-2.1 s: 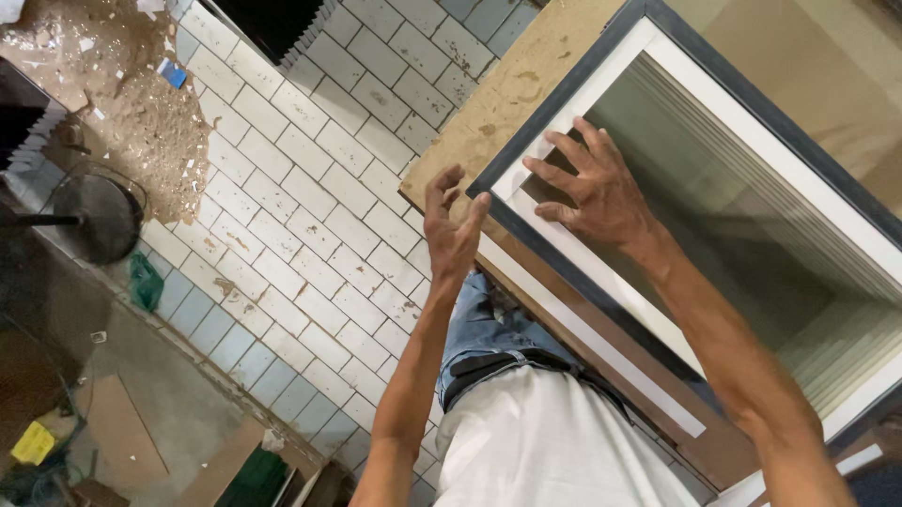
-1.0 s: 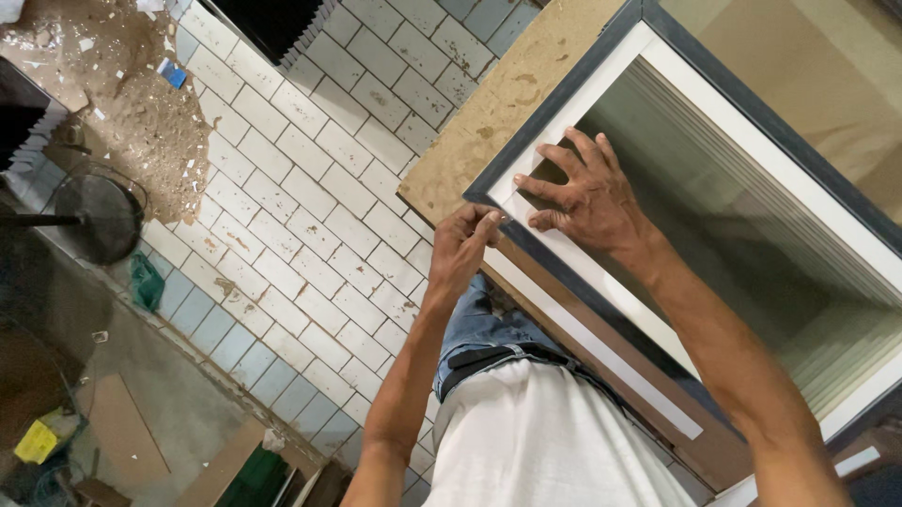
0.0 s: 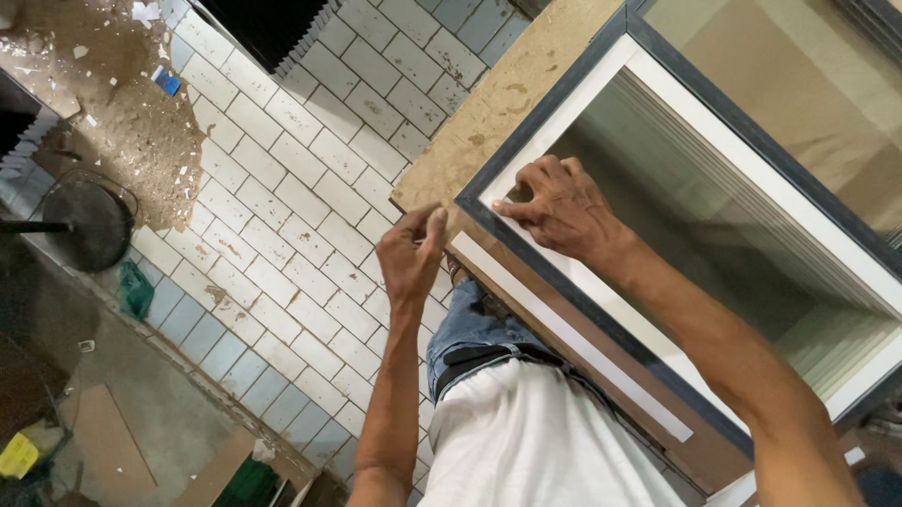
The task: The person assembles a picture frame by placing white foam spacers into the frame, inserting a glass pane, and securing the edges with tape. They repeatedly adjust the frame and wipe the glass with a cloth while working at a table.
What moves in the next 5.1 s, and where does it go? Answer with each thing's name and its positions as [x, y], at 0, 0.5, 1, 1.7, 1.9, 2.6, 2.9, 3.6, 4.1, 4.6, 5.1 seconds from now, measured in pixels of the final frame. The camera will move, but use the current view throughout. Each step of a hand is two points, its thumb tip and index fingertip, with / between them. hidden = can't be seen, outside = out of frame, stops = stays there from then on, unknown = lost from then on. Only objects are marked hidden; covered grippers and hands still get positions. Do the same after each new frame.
gray picture frame with glass pane: [796, 92] [796, 92] [796, 92] [796, 92] [796, 92] [796, 92] [796, 92] [796, 92] outside outside outside
left hand: [443, 215]/[439, 209] [540, 204]/[537, 170] [612, 225]/[605, 192] [676, 216]/[659, 182] [675, 223]/[655, 184] [733, 450]/[752, 438] [757, 453]/[782, 446] outside outside/[877, 35] outside [768, 187]/[742, 162]
right hand: [516, 217]/[496, 211] [542, 215]/[563, 211] [614, 257]/[638, 243] [899, 398]/outside outside outside outside outside outside outside unknown

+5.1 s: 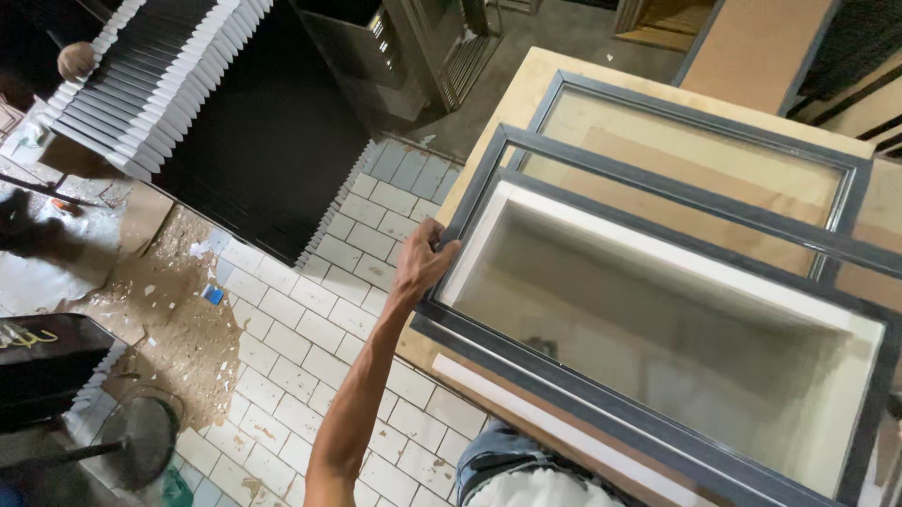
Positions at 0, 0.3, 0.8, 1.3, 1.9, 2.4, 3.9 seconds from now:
gray picture frame with glass pane: [655, 313] [653, 337] [646, 331] [657, 335] [666, 317] [666, 317] [667, 308]
plaid cloth: outside outside outside outside outside outside [834, 452]
left hand: [457, 242]/[441, 231] [449, 258]/[435, 250] [442, 272]/[435, 251] [423, 290]/[423, 272] [469, 371]/[467, 367] [537, 400]/[547, 384] [447, 256]/[440, 243]

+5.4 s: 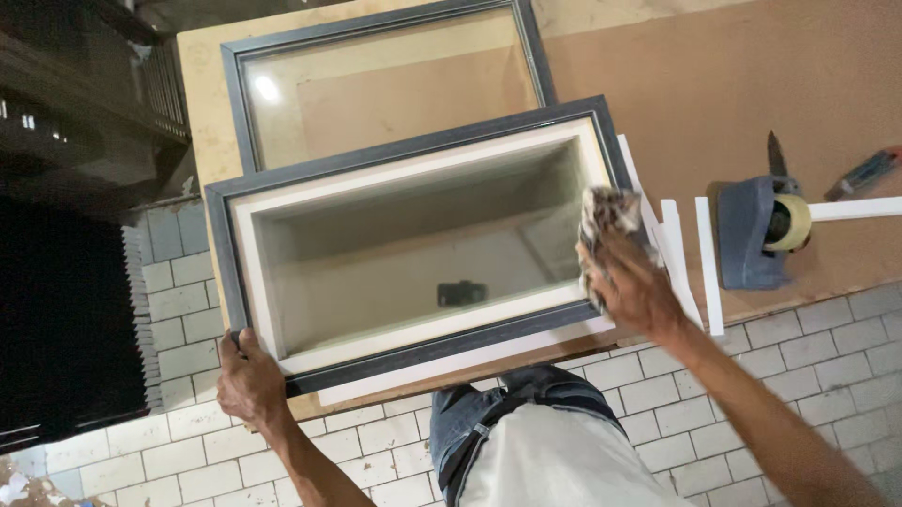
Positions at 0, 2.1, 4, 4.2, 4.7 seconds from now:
gray picture frame with glass pane: [423, 246] [465, 264] stops
long white spacer strip: [472, 358] [472, 358] [423, 358] [479, 336] [428, 191]
left hand: [247, 333]/[233, 334] [422, 346]/[418, 330] [423, 365]/[424, 359] [373, 372]/[372, 368] [340, 226]/[313, 205]

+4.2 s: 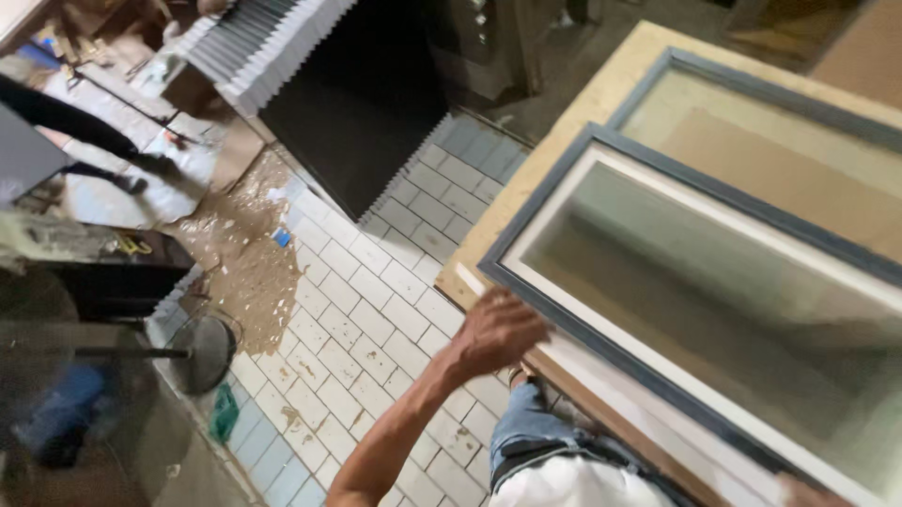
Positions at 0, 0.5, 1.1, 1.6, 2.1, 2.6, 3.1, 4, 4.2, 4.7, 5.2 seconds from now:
long white spacer strip: [648, 408] [732, 261] [798, 257] [805, 251] [789, 249] stops
long white spacer strip: hidden [641, 429] [641, 429] [641, 429] [641, 429] [641, 429] [643, 436] [696, 410] [674, 398] [671, 411] [711, 416]
left hand: [550, 335]/[552, 332] [632, 219]/[630, 187] [646, 187]/[611, 157] [641, 183]/[612, 148] [594, 403]/[599, 385] [583, 399]/[603, 384] [588, 403]/[599, 395] [551, 320]/[537, 288] [526, 318]/[519, 288] [502, 312]/[498, 293] [600, 397]/[600, 364]
right hand: [784, 425]/[784, 409] [882, 341]/[884, 323] outside [659, 461]/[664, 440] [672, 460]/[672, 432] [674, 467]/[682, 448] [678, 473]/[679, 460] [748, 446]/[756, 430] [798, 497]/[819, 484] outside outside

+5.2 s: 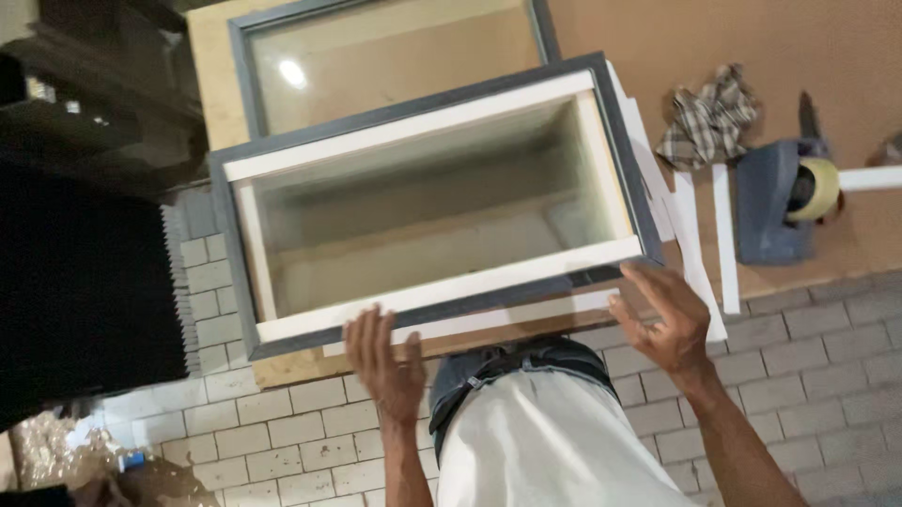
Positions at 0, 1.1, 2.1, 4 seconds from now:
plaid cloth: [708, 121] [708, 121] [678, 138] hidden
left hand: [413, 331]/[389, 312] [408, 291]/[401, 289] [242, 304]/[229, 301] [306, 315]/[296, 312]
right hand: [614, 296]/[628, 266] [695, 200]/[746, 152] [685, 176]/[691, 151] unknown

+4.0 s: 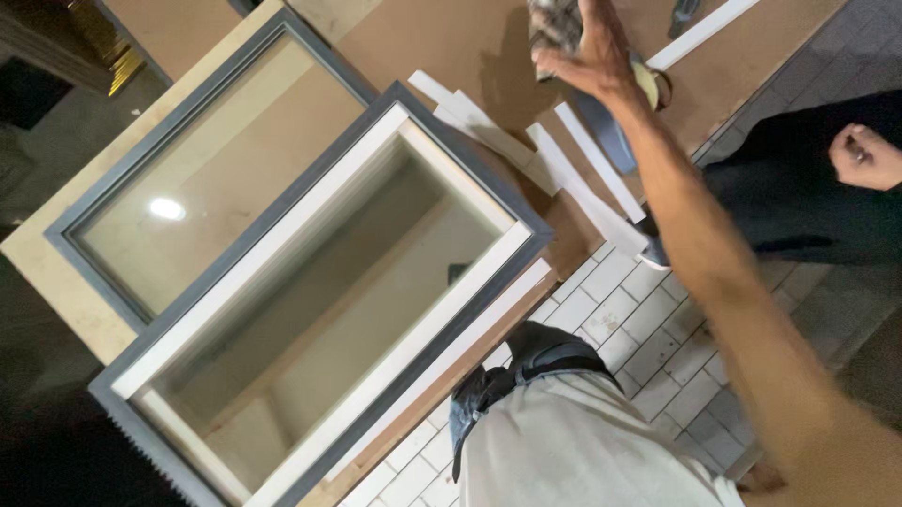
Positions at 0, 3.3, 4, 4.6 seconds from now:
left hand: [287, 453]/[277, 456] [479, 326]/[470, 304] [484, 363]/[471, 336] [483, 363]/[468, 333]

